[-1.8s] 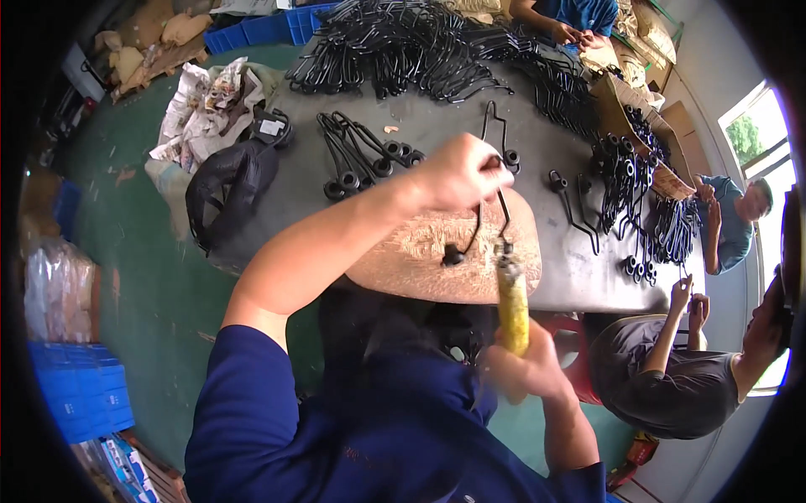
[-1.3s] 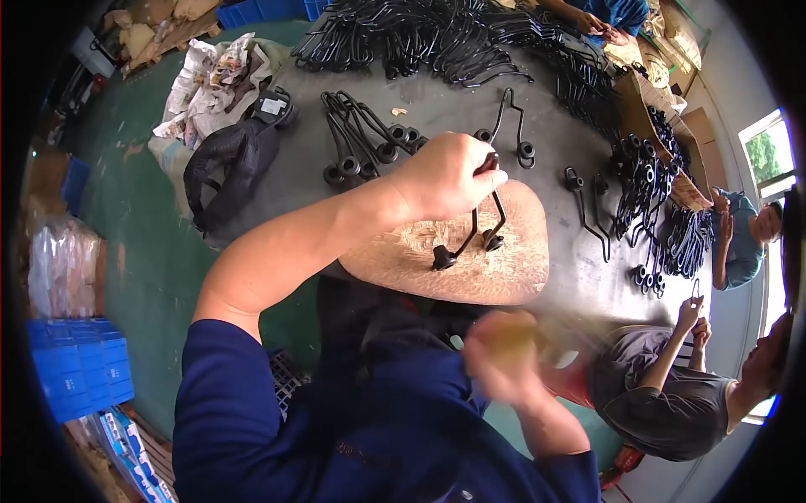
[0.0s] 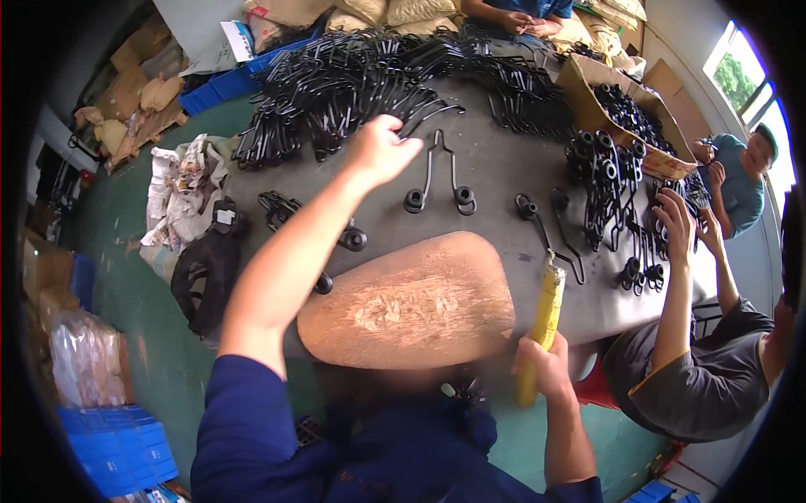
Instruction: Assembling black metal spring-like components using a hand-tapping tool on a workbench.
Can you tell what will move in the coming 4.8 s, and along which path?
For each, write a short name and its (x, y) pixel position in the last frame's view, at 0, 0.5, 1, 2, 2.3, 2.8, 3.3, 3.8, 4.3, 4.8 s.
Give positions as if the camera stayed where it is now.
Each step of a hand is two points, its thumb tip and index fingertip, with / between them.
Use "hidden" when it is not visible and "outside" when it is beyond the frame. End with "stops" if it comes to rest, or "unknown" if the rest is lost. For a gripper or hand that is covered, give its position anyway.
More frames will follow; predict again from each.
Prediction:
yellow-handled hammer: (544, 321) (542, 322) (609, 471) (493, 367) (564, 327) (564, 327) (569, 328) (577, 339) (490, 382) (446, 398)
black wire spring with two rollers: (440, 176) (457, 228) (424, 316) (393, 274) (287, 226) (301, 241) hidden hidden hidden hidden
black wire spring with two rollers: (554, 234) (554, 234) (554, 234) (554, 234) (554, 234) (554, 234) (545, 214) (410, 293) (433, 306) (424, 300)
left hand: (408, 146)/(389, 128) (477, 182)/(480, 185) (442, 290)/(443, 290) (399, 238)/(397, 243) (256, 169)/(268, 179) (322, 167)/(316, 151) (561, 236)/(568, 230) (423, 257)/(422, 261) (449, 274)/(441, 277) (434, 264)/(426, 273)
right hand: (522, 341)/(527, 341) (519, 341)/(521, 339) (539, 455)/(573, 414) (462, 399)/(474, 381) (544, 334)/(548, 332) (553, 332)/(547, 329) (560, 331)/(551, 328) (553, 348)/(554, 339) (461, 405)/(468, 394) (425, 423)/(436, 412)

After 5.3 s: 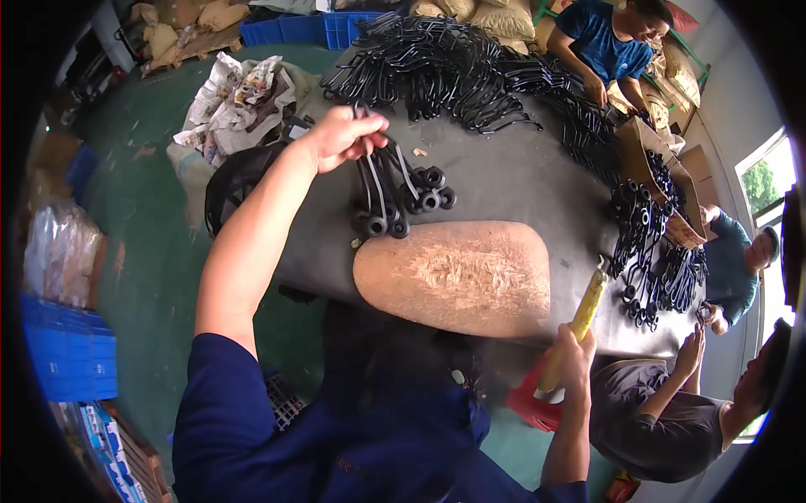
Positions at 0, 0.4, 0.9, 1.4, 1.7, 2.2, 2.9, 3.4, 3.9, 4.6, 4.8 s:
yellow-handled hammer: (578, 327) (583, 327) (580, 336) (578, 337) (582, 338) (586, 337) (585, 336) (584, 331) (634, 424) (474, 360) (546, 350)
black wire spring with two rollers: (384, 170) (364, 181) hidden hidden hidden hidden hidden hidden hidden hidden hidden
large bunch of black roller springs: (636, 226) (636, 226) (636, 222) (613, 214) (549, 171) (540, 162) stops
black wire spring with two rollers: hidden hidden hidden hidden hidden hidden (542, 148) (578, 209) (506, 289) (509, 276) (496, 226)
left hand: (382, 116)/(386, 125) (379, 107)/(372, 93) (637, 239)/(623, 230) (603, 214)/(599, 212) (532, 155)/(532, 160) (513, 148)/(507, 127) (521, 149)/(514, 149) (577, 160)/(575, 158) (535, 260)/(530, 253) (527, 229)/(527, 230) (504, 167)/(499, 168)
right hand: (561, 327)/(565, 329) (576, 325)/(569, 331) (571, 332)/(564, 333) (565, 337)/(561, 334) (569, 338)/(565, 337) (579, 334)/(570, 336) (579, 330)/(570, 333) (580, 324)/(571, 330) (568, 404)/(588, 383) (454, 379)/(458, 376) (507, 390)/(519, 361)

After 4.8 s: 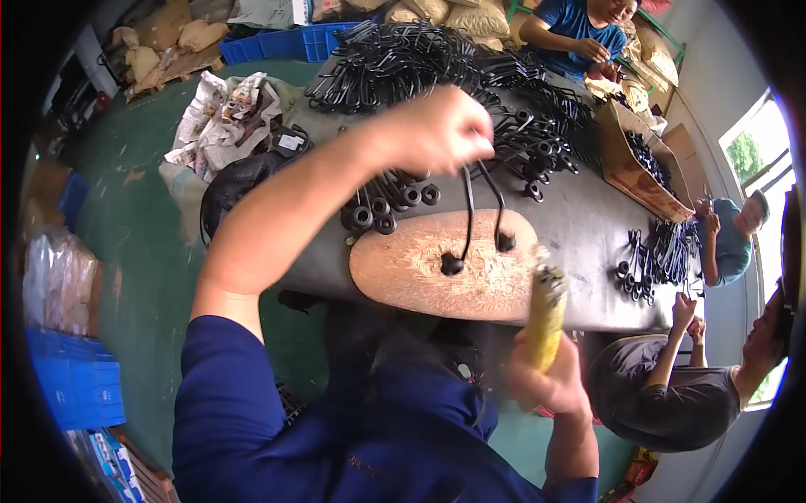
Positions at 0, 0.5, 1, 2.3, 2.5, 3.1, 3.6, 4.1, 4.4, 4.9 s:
yellow-handled hammer: (544, 324) (574, 309) (574, 307) (476, 342) (563, 348) (611, 398) (539, 331) (578, 286) (580, 287) (579, 273)
black wire spring with two rollers: (482, 207) (363, 174) hidden hidden hidden hidden hidden hidden hidden hidden
black wire spring with two rollers: hidden hidden (501, 155) (459, 263) (459, 256) (462, 258) (466, 260) (358, 161) (352, 176) hidden
small bunch of black roller springs: (384, 197) (384, 197) (384, 197) (384, 197) (384, 197) (384, 197) (384, 197) (384, 197) (384, 197) (381, 177)
left hand: (485, 151)/(480, 153) (353, 117)/(351, 122) (493, 157)/(476, 140) (473, 232)/(468, 229) (475, 224)/(463, 224) (472, 220)/(454, 223) (473, 221)/(457, 221) (347, 97)/(347, 114) (341, 116)/(337, 133) (373, 142)/(384, 153)
right hand: (509, 367)/(519, 338) (572, 300)/(567, 307) (567, 305)/(562, 310) (458, 361)/(467, 353) (481, 380)/(496, 356) (497, 416)/(520, 378) (479, 381)/(489, 366) (564, 303)/(577, 300) (572, 301)/(586, 300) (565, 291)/(580, 281)

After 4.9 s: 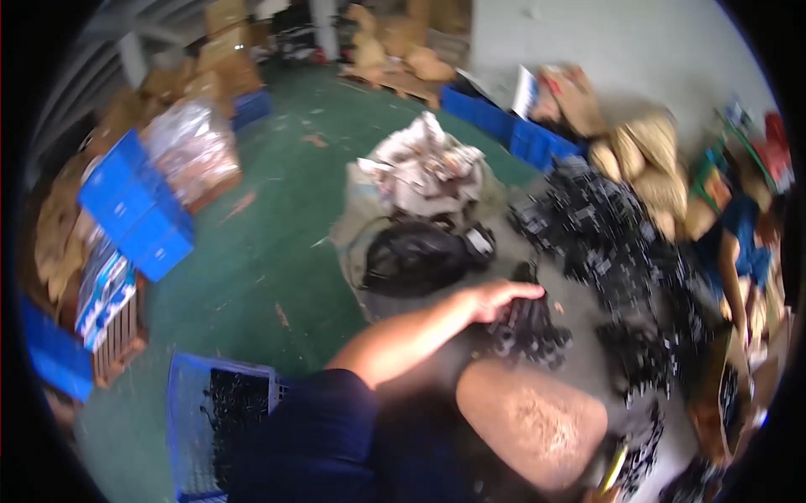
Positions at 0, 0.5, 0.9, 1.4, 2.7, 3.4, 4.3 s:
yellow-handled hammer: (611, 473) (615, 466) (614, 459) (643, 442) (618, 455) (603, 475) (598, 478)
small bunch of black roller springs: (529, 321) (539, 318) (236, 322) (238, 441) hidden hidden hidden
left hand: (540, 289)/(541, 301) (534, 279)/(544, 287) (189, 301)/(201, 296) (208, 434)/(218, 435) outside outside unknown
right hand: (591, 482)/(607, 479) (589, 483)/(607, 475) (594, 480)/(614, 472) (627, 467)/(639, 454) (601, 477)/(610, 478) (593, 486)/(603, 487) (588, 492)/(602, 489)

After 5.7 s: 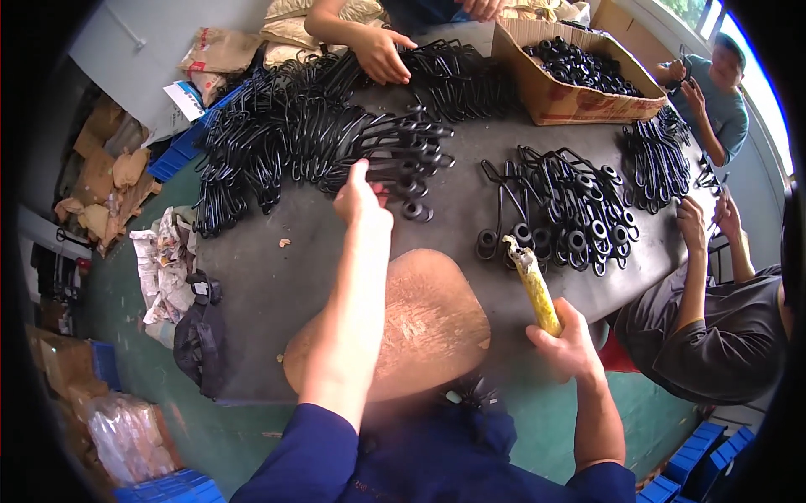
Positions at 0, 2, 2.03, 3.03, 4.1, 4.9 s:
yellow-handled hammer: (539, 302) (548, 299) (546, 298) (494, 424) (421, 390) (482, 372)
large bunch of black roller springs: (393, 161) (345, 214) stops
black wire spring with two rollers: hidden (389, 208) (388, 229) (398, 366) (380, 327) (320, 307)
left hand: (361, 160)/(363, 171) (392, 167)/(402, 147) (392, 194)/(402, 179) (385, 341)/(374, 336) (360, 298)/(348, 301) (270, 268)/(276, 270)
right hand: (530, 330)/(543, 324) (535, 325)/(546, 319) (534, 324)/(545, 317) (453, 451)/(466, 431) (409, 411)/(418, 403) (466, 400)/(484, 384)

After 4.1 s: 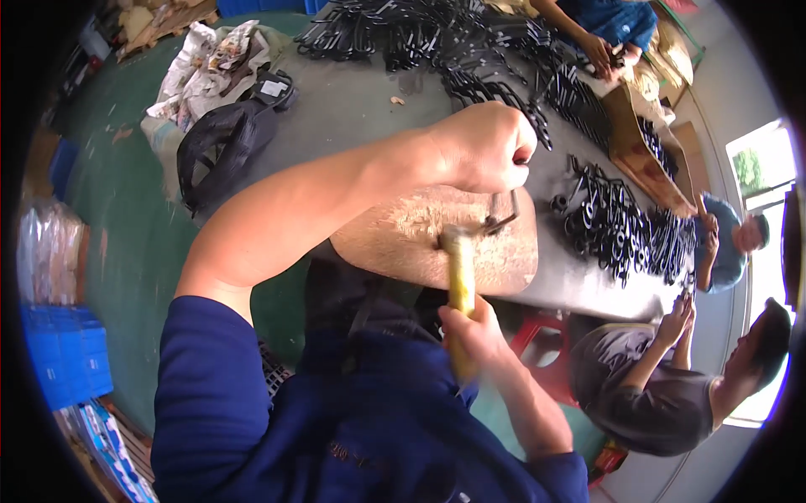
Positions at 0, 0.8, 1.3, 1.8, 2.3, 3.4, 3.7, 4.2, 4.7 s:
yellow-handled hammer: (462, 296) (520, 303) (557, 288) (562, 285) (561, 294) (568, 371) (485, 319) (490, 337) (515, 322)
black wire spring with two rollers: (495, 207) (432, 166) (349, 137) stops
black wire spring with two rollers: hidden hidden hidden (474, 114) (538, 127) (501, 218) (515, 222) (517, 250) (499, 201)
left hand: (520, 169)/(505, 166) (431, 101)/(425, 108) (432, 71)/(423, 74) (469, 84)/(458, 90) (558, 84)/(552, 85) (535, 182)/(527, 177) (523, 177)/(514, 173) (551, 201)/(545, 197) (522, 145)/(509, 140)
right hand: (441, 312)/(448, 310) (498, 322)/(512, 317) (542, 297)/(546, 296) (550, 299)/(547, 303) (543, 303)/(546, 300) (478, 350)/(489, 327) (458, 351)/(476, 337) (469, 365)/(481, 352) (492, 351)/(498, 336)

